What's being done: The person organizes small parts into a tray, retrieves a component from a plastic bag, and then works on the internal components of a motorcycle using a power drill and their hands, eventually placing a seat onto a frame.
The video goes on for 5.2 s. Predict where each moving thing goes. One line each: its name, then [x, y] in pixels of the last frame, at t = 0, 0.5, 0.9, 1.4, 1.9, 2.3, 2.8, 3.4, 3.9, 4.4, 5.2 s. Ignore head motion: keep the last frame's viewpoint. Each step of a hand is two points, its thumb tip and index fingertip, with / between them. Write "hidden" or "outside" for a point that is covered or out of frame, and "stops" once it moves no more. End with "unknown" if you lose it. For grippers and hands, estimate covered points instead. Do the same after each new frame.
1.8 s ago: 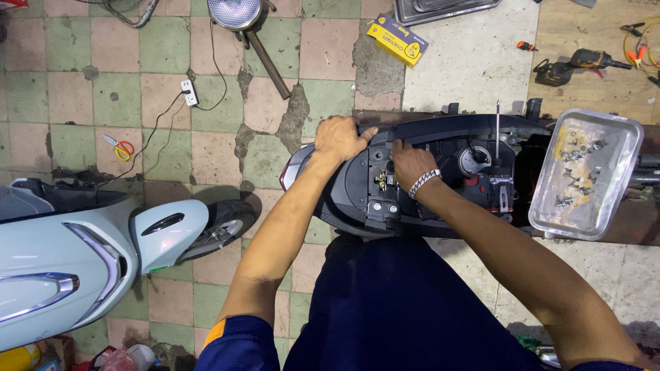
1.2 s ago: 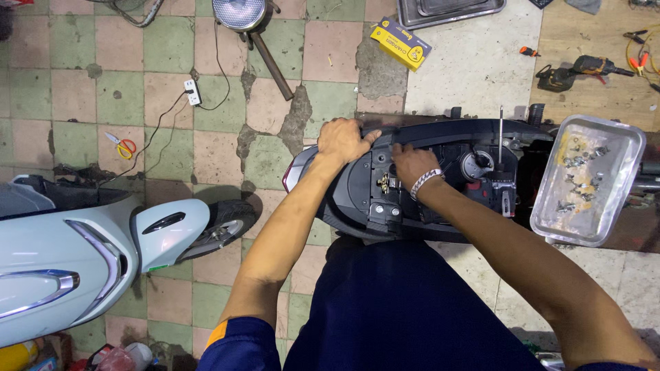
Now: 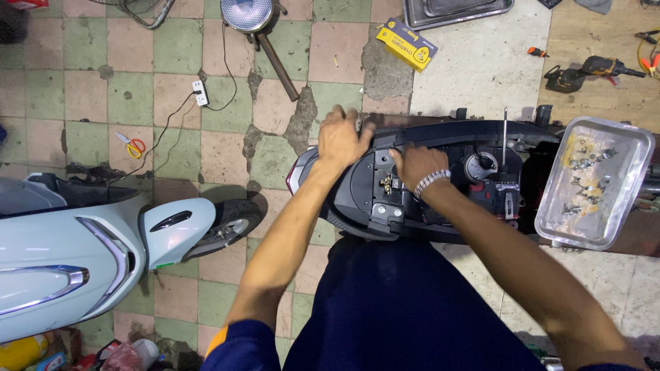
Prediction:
left hand: [378, 134]/[355, 123] [385, 183]/[394, 168] [326, 177]/[292, 162] [333, 181]/[307, 162] [332, 180]/[306, 160] [333, 182]/[307, 162] [331, 183]/[311, 166] [292, 195]/[298, 172] [267, 134]/[274, 133] outside/[361, 3] [570, 58]/[604, 37]
right hand: [390, 152]/[410, 161] [394, 188]/[384, 186] [393, 161]/[398, 157] [389, 162]/[388, 157] [385, 168]/[390, 154] [383, 160]/[391, 158] [386, 158]/[390, 152] [370, 152]/[383, 165] [308, 107]/[316, 113] outside/[405, 8] [580, 43]/[574, 50]

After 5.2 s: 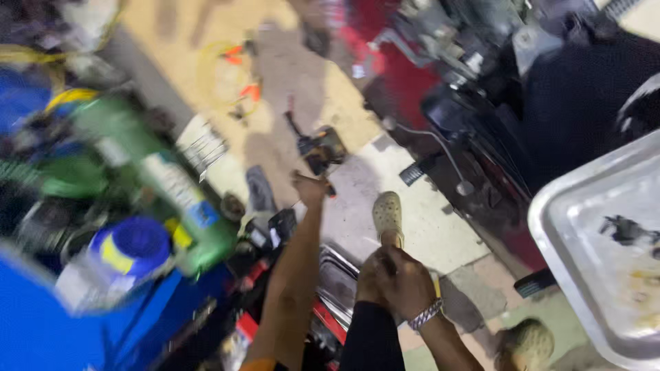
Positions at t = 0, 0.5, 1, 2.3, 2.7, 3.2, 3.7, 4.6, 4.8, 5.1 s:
black and orange impact wrench: [320, 149] [347, 190] outside hidden hidden hidden hidden hidden hidden hidden
left hand: [327, 170]/[292, 167] [346, 203]/[323, 188] outside outside outside outside outside outside outside outside
right hand: [378, 265]/[381, 254] [401, 300]/[412, 281] outside unknown

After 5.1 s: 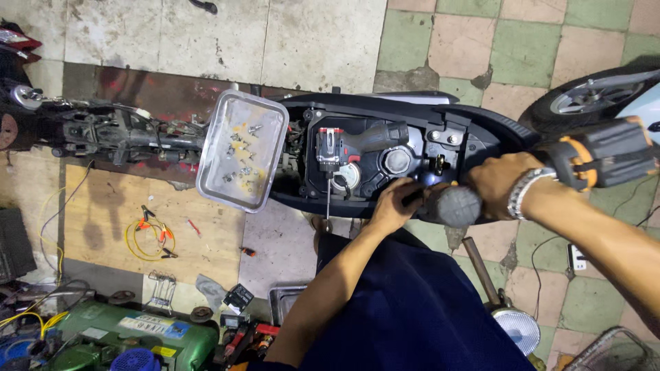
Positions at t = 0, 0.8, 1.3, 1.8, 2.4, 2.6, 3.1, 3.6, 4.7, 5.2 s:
black and orange impact wrench: [526, 180] [516, 158] [529, 133] [530, 126] [539, 152] [539, 162] [454, 242] [368, 281] [342, 256] [354, 258]
metal tray of bolts: [242, 150] [242, 150] [242, 150] [242, 150] [242, 150] [242, 150] [242, 150] [248, 149] [255, 248] [266, 231]
left hand: [422, 201]/[419, 185] [429, 158]/[427, 134] [432, 154]/[430, 136] [433, 168]/[427, 141] [439, 147]/[429, 116] [444, 147]/[443, 128] [375, 244]/[387, 272] [233, 195]/[237, 192] [279, 262]/[280, 259] [290, 246]/[289, 244]
right hand: [490, 205]/[484, 185] [490, 163]/[507, 149] [482, 148]/[493, 129] [493, 150]/[491, 130] [513, 164]/[531, 146] [512, 173]/[511, 145] [462, 265]/[439, 243] [359, 300]/[364, 284] [340, 275]/[342, 264] [343, 274]/[346, 266]

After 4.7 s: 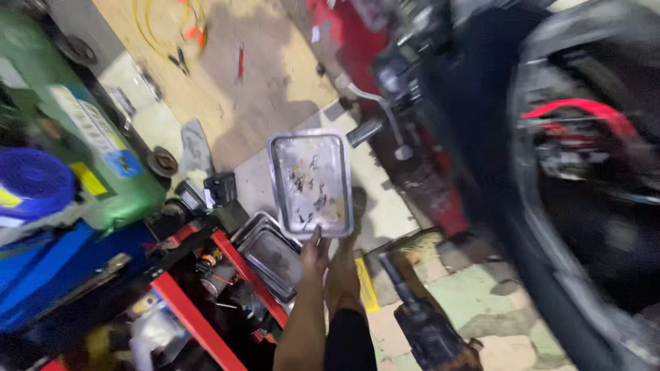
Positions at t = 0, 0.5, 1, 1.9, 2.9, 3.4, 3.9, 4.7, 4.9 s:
black and orange impact wrench: [431, 332] [409, 311] outside outside outside outside outside [284, 237] [276, 206]
metal tray of bolts: [310, 184] [315, 154] stops
left hand: [319, 223]/[319, 217] [322, 192]/[322, 188] [377, 271]/[378, 267] outside outside outside unknown
right hand: [412, 355]/[418, 336] [379, 310]/[386, 300] outside outside outside outside outside [335, 359]/[343, 323] [304, 311]/[312, 293]

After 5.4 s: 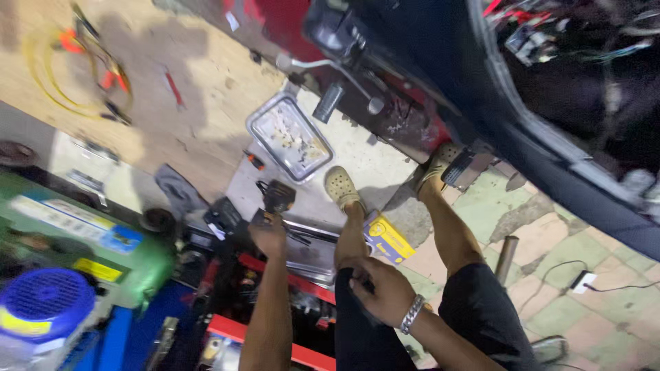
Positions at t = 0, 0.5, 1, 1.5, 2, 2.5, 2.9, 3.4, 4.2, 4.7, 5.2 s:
wire bundle with connector: hidden [569, 27] [570, 62] [632, 57] [592, 66] [584, 73] [586, 60] [587, 64] [569, 74] [565, 83] [597, 62]
left hand: [275, 215]/[255, 223] [512, 84]/[520, 66] [471, 88]/[482, 75] [586, 77]/[572, 74] [562, 83]/[533, 71] [544, 98]/[555, 64] [589, 84]/[575, 76] [578, 84]/[573, 76] [557, 96]/[556, 88] [565, 85]/[550, 81] [595, 79]/[581, 76]
right hand: [354, 286]/[348, 264] [498, 253]/[486, 220] [526, 117]/[548, 87] [483, 139]/[498, 110] [492, 128]/[510, 99] [490, 135]/[494, 122] [540, 102]/[558, 84] [588, 107]/[629, 72] [611, 107]/[655, 66] [617, 105]/[650, 74] [606, 109]/[653, 75]

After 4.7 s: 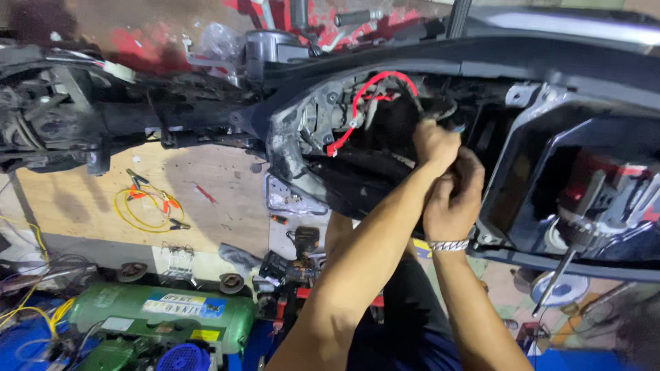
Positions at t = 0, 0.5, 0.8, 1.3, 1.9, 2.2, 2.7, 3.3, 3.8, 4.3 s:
left hand: [454, 121]/[447, 116] [454, 132]/[453, 123] [454, 125]/[441, 116] [462, 132]/[458, 125] [450, 126]/[456, 130] [438, 134]/[439, 121] unknown
right hand: [446, 178]/[459, 150] [438, 185]/[460, 152] [446, 182]/[459, 152] [433, 182]/[463, 153] [432, 178]/[459, 152] [433, 186]/[464, 156] outside/[446, 354] outside outside outside

